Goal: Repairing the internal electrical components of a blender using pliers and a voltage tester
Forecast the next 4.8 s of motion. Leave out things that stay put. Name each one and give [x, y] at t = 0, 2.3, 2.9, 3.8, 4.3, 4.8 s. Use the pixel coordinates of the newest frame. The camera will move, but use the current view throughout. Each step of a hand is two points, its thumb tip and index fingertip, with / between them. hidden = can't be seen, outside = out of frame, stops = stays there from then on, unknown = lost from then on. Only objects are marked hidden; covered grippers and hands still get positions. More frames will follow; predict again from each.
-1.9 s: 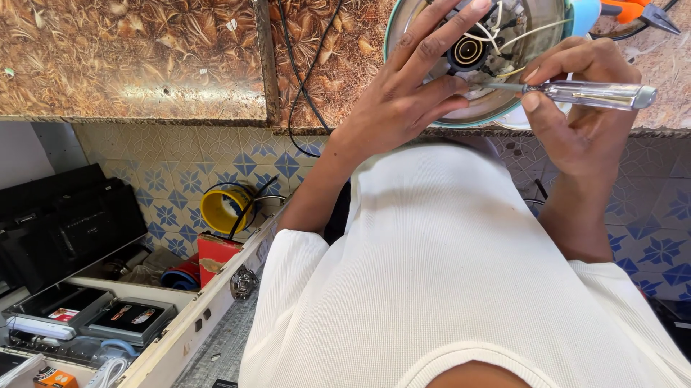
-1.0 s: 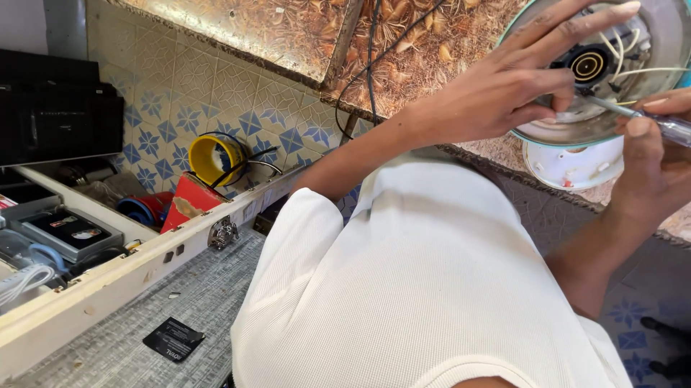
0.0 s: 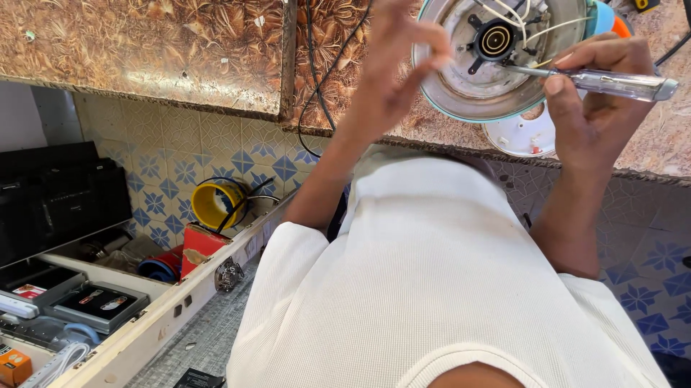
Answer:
teal-rimmed steel appliance body with wiring: [504, 43] [521, 55] [531, 48] [526, 59] stops
clear-handled voltage tester screwdriver: [594, 81] hidden [553, 120] stops
orange and grey needle-nose pliers: [619, 27] [619, 27] hidden [632, 124] [632, 99] [631, 70]
left hand: [437, 54]/[443, 52] [508, 64]/[513, 15] [503, 43]/[517, 4] [507, 59]/[507, 29] unknown

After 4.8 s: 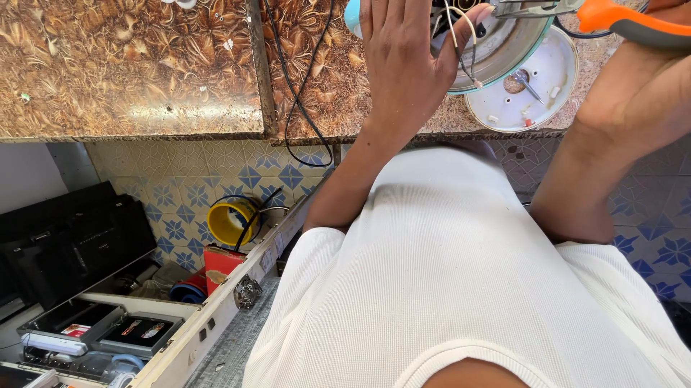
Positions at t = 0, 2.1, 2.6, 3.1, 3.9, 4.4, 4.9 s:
teal-rimmed steel appliance body with wiring: [475, 22] [476, 22] [493, 25] [478, 4] hidden hidden [486, 19]
clear-handled voltage tester screwdriver: [521, 80] [521, 80] [521, 80] [521, 80] [592, 68] [649, 58] [594, 39]
orange and grey needle-nose pliers: [594, 13] hidden hidden [661, 17] [615, 20] stops
left hand: [480, 16]/outside [484, 33]/outside [507, 34]/[480, 4] [483, 15]/outside unknown

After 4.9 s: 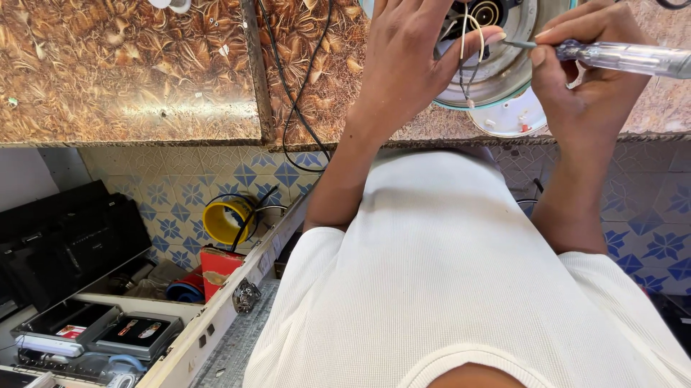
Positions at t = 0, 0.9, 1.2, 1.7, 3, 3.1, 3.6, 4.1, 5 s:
clear-handled voltage tester screwdriver: [599, 54] [598, 53] [600, 52] [604, 51] [606, 47] [608, 49] [598, 62] [594, 61] [590, 66]
right hand: [534, 40]/[549, 40] [536, 36]/[550, 39] [537, 34]/[551, 37] [542, 29]/[550, 36] [546, 26]/[553, 30] [547, 28]/[556, 33] [536, 28]/[558, 40] [534, 26]/[557, 40] [532, 32]/[556, 46]

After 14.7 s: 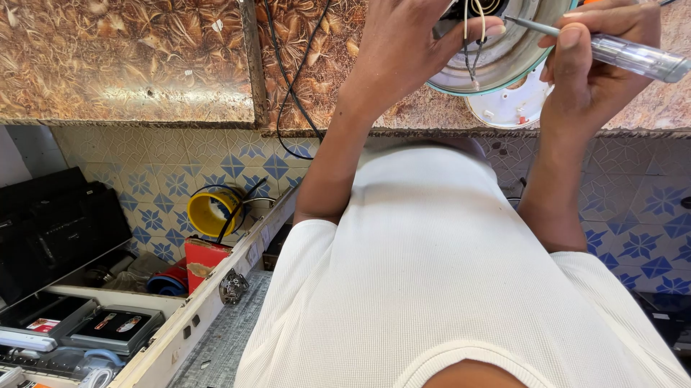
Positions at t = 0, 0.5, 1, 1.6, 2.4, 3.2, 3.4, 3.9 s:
right hand: [575, 32]/[575, 30] [585, 23]/[584, 30] [586, 21]/[585, 28] [591, 21]/[590, 28] [582, 25]/[582, 30] stops

